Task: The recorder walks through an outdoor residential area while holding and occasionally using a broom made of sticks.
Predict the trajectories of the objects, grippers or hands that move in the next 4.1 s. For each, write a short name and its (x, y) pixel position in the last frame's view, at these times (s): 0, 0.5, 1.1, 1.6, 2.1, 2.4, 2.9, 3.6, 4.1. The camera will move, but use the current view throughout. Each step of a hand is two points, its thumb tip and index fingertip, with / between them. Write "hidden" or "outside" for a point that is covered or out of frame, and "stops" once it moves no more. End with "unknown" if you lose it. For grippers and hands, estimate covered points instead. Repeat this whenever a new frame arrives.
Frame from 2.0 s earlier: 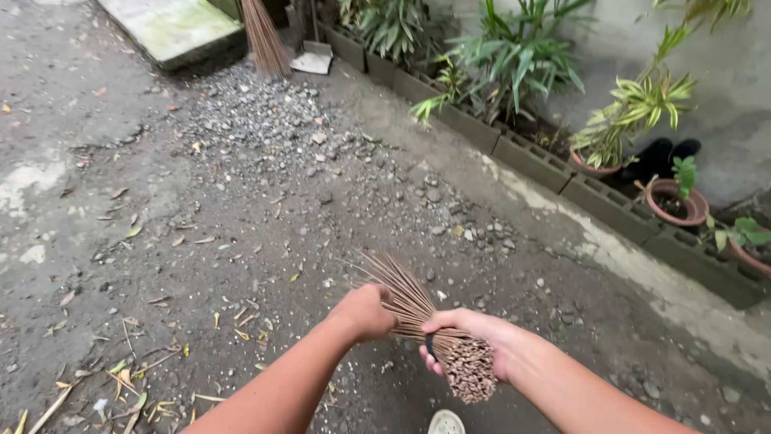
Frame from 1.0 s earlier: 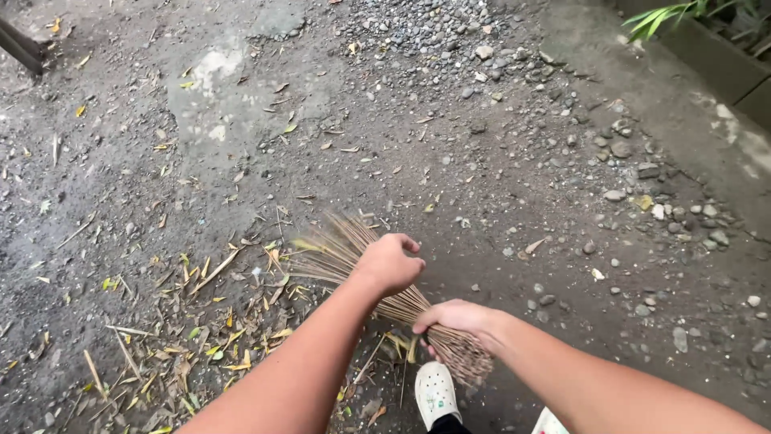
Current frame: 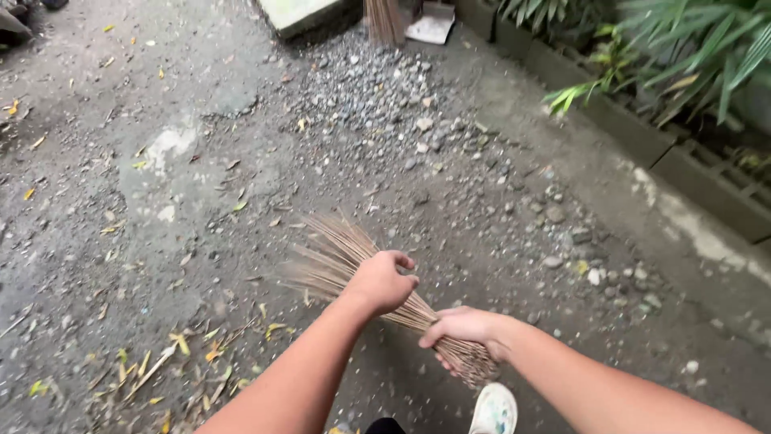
short stick broom with black band: (404, 306) (620, 242) (312, 196) (429, 185) (410, 88) (470, 93) (275, 80) (303, 55) (378, 12)
left hand: (416, 281)/(408, 267) (371, 214)/(364, 203) (306, 170)/(303, 163) (338, 136)/(336, 133) (356, 82)/(350, 80) (339, 72)/(333, 72) (270, 65)/(264, 66) (271, 22)/(269, 27) outside
right hand: (422, 345)/(429, 348) (589, 260)/(595, 267) (348, 214)/(348, 215) (419, 199)/(420, 204) (433, 104)/(434, 107) (455, 109)/(454, 112) (297, 81)/(294, 91) (311, 55)/(319, 60) (372, 15)/(373, 23)

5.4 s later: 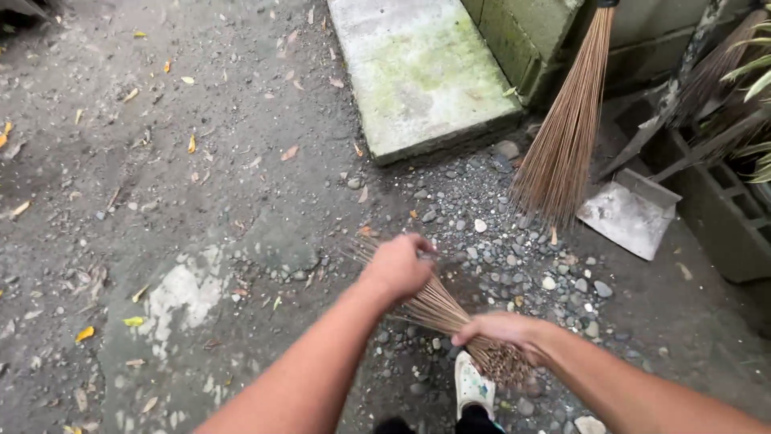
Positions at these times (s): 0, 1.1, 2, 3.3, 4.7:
short stick broom with black band: (438, 311) (377, 200) (352, 155) (372, 120) outside
left hand: (431, 266)/(429, 253) (234, 171)/(238, 164) (243, 157)/(248, 153) (280, 154)/(276, 153) outside
right hand: (459, 341)/(466, 345) (377, 222)/(391, 226) (365, 169)/(374, 176) (386, 133)/(398, 139) outside

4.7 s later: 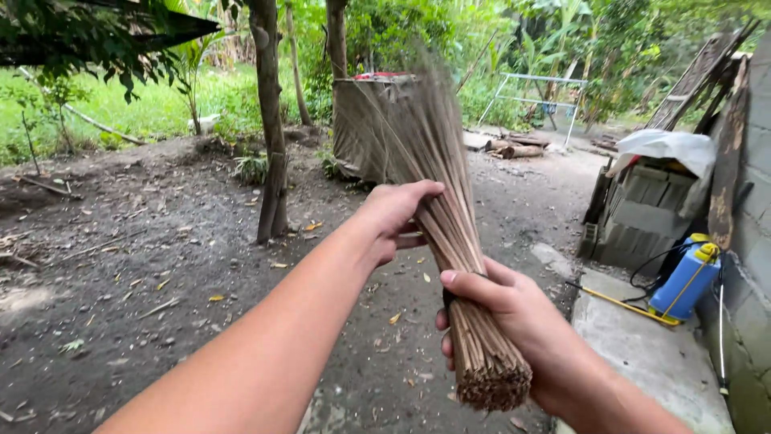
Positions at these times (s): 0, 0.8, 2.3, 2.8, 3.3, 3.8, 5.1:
short stick broom with black band: (449, 229) (552, 136) (539, 108) (540, 98) (545, 105) (525, 101) (534, 86)
left hand: (439, 186)/(440, 198) (546, 100)/(543, 111) (543, 85)/(543, 92) (521, 84)/(524, 83) (532, 95)/(531, 106) (522, 92)/(524, 94) (532, 79)/(532, 81)
right hand: (447, 273)/(440, 270) (568, 129)/(552, 151) (550, 96)/(541, 106) (539, 98)/(531, 101) (551, 107)/(545, 107) (530, 96)/(526, 101) (537, 83)/(534, 84)

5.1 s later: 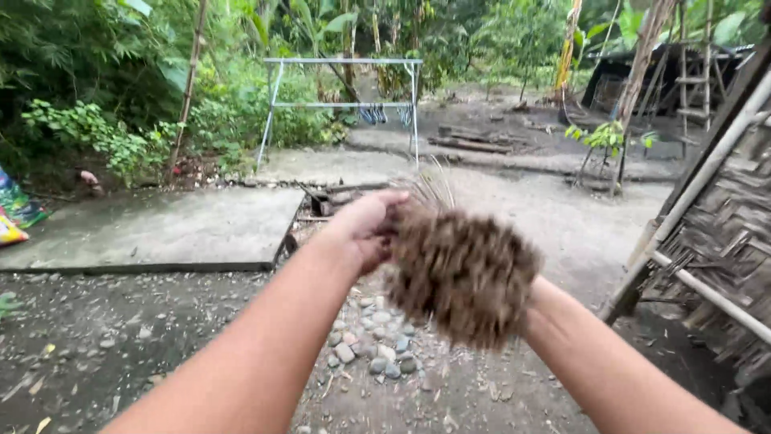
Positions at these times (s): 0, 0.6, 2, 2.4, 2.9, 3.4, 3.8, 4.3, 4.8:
short stick broom with black band: (452, 253) (425, 163) (532, 133) (572, 156) (569, 218) (560, 219) (561, 221) (559, 228) (555, 227)
left hand: (406, 190)/(412, 202) (411, 139)/(411, 143) (549, 124)/(548, 129) (588, 149)/(590, 154) (585, 193)/(585, 196) (586, 198)/(585, 201) (585, 197)/(583, 201) (584, 190)/(583, 194) (584, 188)/(584, 192)
right hand: (468, 227)/(446, 240) (434, 162)/(417, 171) (533, 121)/(523, 131) (572, 148)/(566, 153) (572, 220)/(566, 220) (558, 221)/(555, 219) (563, 223)/(557, 222) (563, 231)/(559, 228) (558, 227)/(555, 225)

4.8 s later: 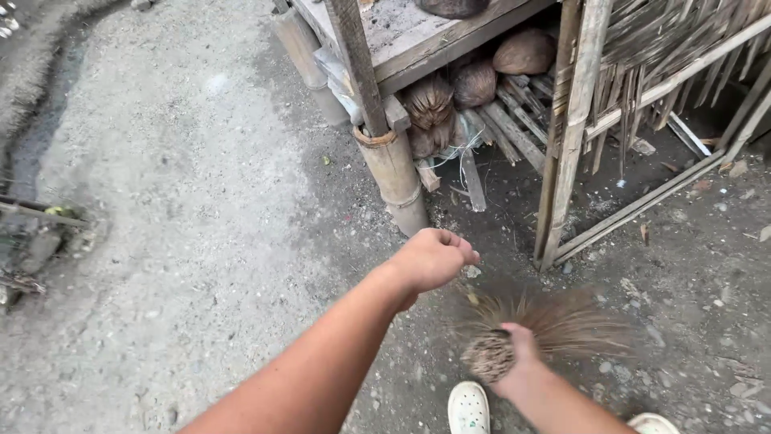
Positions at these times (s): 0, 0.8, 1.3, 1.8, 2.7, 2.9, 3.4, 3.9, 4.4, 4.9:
short stick broom with black band: (520, 335) (507, 326) (495, 336) (489, 345) (539, 341) (485, 326) (494, 362) (503, 354) (511, 345) (572, 319)
left hand: (474, 259)/(471, 260) (446, 272)/(446, 272) (452, 273)/(453, 271) (445, 279)/(446, 280) (462, 288)/(462, 288) (463, 291)/(466, 291) (465, 287)/(466, 288) (467, 286)/(465, 287) (468, 290)/(468, 289) (469, 292)/(468, 293)
right hand: (506, 329)/(497, 336) (497, 345)/(504, 357) (494, 350)/(503, 363) (503, 344)/(514, 367) (541, 342)/(549, 363) (491, 320)/(497, 341) (503, 360)/(511, 385) (508, 362)/(521, 379) (515, 348)/(528, 374) (601, 371)/(593, 316)

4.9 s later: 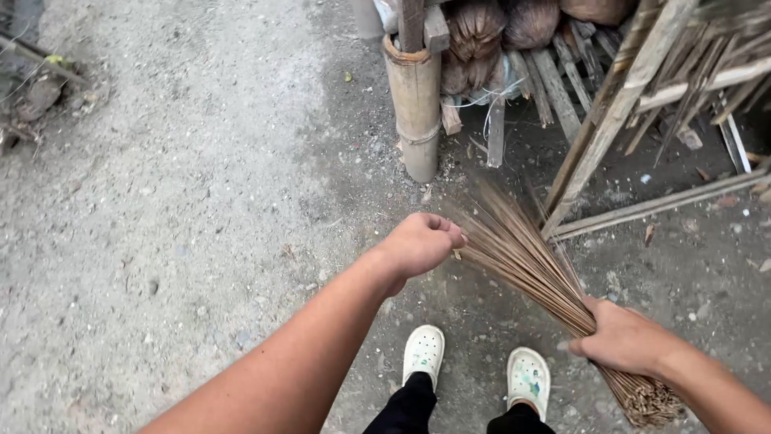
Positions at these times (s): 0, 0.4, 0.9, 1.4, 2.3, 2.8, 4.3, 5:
short stick broom with black band: (557, 295) (549, 296) (572, 293) (571, 322) (574, 284) (562, 280) (661, 298) outside
left hand: (463, 242)/(462, 242) (503, 257)/(501, 255) (539, 288)/(531, 285) (536, 281)/(525, 274) (541, 288)/(529, 285) (546, 287)/(532, 281) (606, 290)/(591, 283) outside
right hand: (569, 349)/(579, 298) (572, 321)/(580, 315) (587, 305)/(580, 296) (597, 343)/(592, 333) (599, 273)/(603, 295) (593, 274)/(585, 295) (729, 295)/(692, 299) unknown

